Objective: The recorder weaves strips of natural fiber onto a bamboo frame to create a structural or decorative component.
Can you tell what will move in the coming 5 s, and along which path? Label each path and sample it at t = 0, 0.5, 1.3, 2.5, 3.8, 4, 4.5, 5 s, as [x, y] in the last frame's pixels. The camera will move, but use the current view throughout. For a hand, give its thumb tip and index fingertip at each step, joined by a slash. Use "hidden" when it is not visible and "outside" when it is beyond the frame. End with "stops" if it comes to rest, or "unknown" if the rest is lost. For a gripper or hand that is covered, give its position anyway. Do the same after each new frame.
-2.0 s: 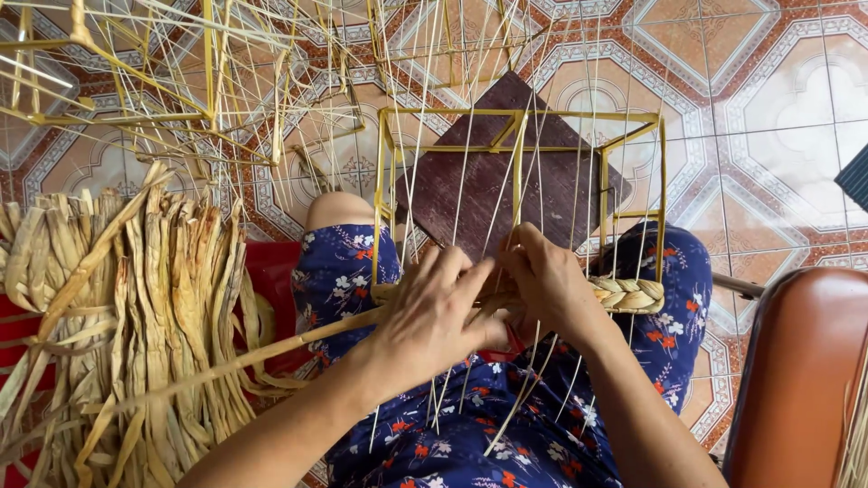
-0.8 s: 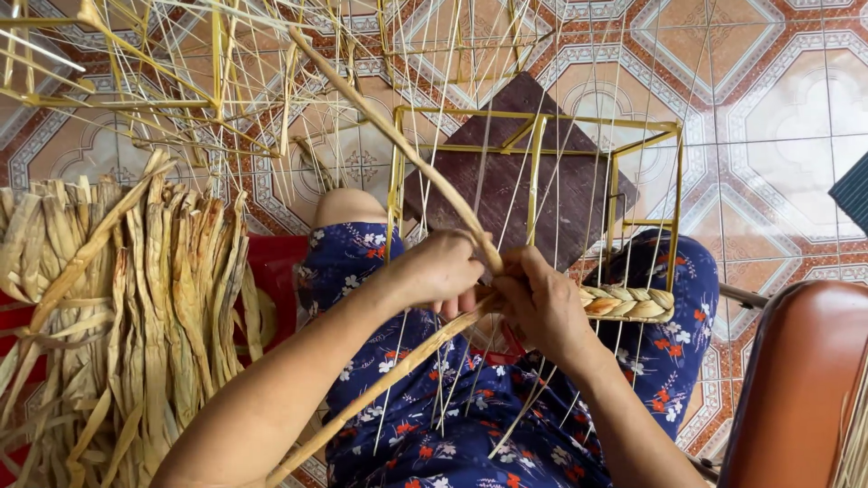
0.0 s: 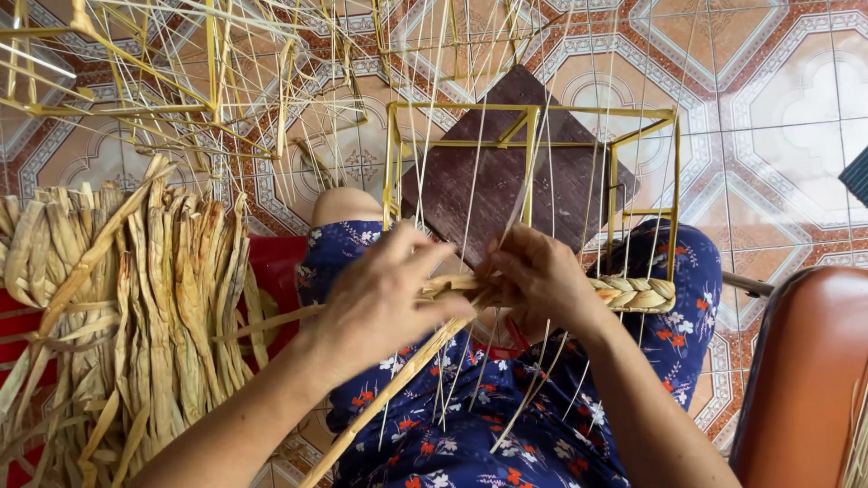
long dried fiber strip: [387, 393] [263, 268] [318, 122] [375, 105] [225, 294] [264, 293] [230, 343] [215, 383]
short dried fiber strip: [287, 319] hidden hidden [418, 306] [260, 219] [346, 189] [323, 197] [394, 286]
left hand: [446, 300]/[435, 268] [431, 285]/[437, 267] [445, 278]/[437, 276] [431, 231]/[447, 249] [416, 282]/[410, 256] [421, 273]/[409, 275] [434, 273]/[432, 255] [378, 283]/[365, 285]
right hand: [495, 255]/[492, 253] [474, 288]/[468, 260] [477, 274]/[480, 258] [478, 265]/[478, 267] [436, 278]/[436, 262] [441, 270]/[446, 260] [438, 266]/[438, 252] [420, 269]/[431, 254]

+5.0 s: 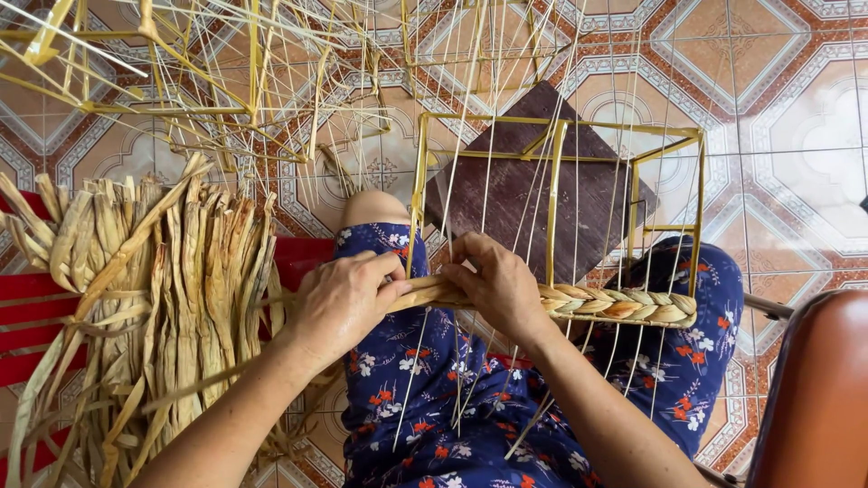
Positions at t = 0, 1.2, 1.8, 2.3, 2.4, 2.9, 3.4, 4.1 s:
long dried fiber strip: [244, 366] [439, 122] [270, 335] [239, 322] [266, 325] [369, 340] [361, 316] [289, 242]
short dried fiber strip: [418, 285] [294, 285] [278, 308] [364, 192] [379, 191] [364, 238] [328, 271] [320, 225]
left hand: [404, 280]/[391, 282] [436, 230]/[439, 236] [397, 294]/[410, 278] [405, 276]/[398, 262] [402, 268]/[399, 250] [377, 254]/[385, 245] [328, 335]/[328, 326] [400, 273]/[393, 268]
right hand: [445, 269]/[456, 256] [458, 259]/[459, 254] [452, 261]/[443, 252] [419, 264]/[428, 252] [424, 258]/[433, 241] [422, 259]/[423, 259] [387, 279]/[403, 266] [378, 261]/[379, 248]

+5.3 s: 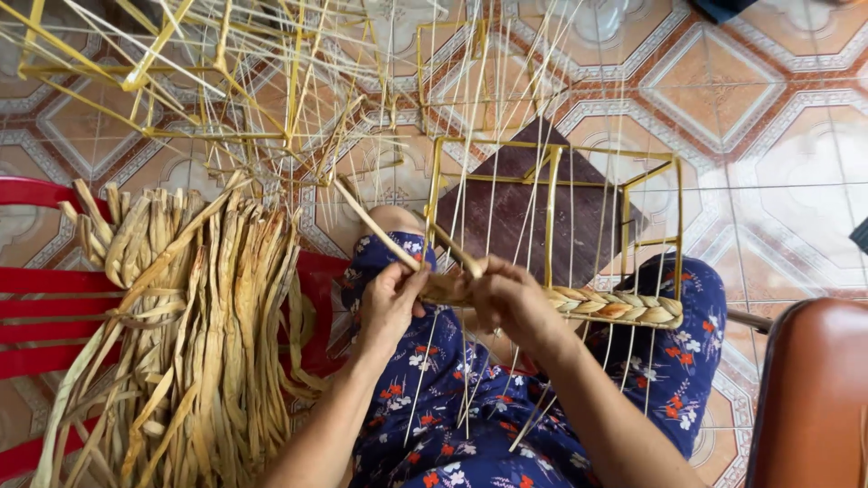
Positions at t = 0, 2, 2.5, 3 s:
yellow basket frame with woven edge: [552, 228] [633, 251] stops
long dried fiber strip: [376, 228] [569, 215] stops
left hand: [425, 268]/[433, 275] [750, 431]/[752, 442] outside [659, 456]/[658, 452]

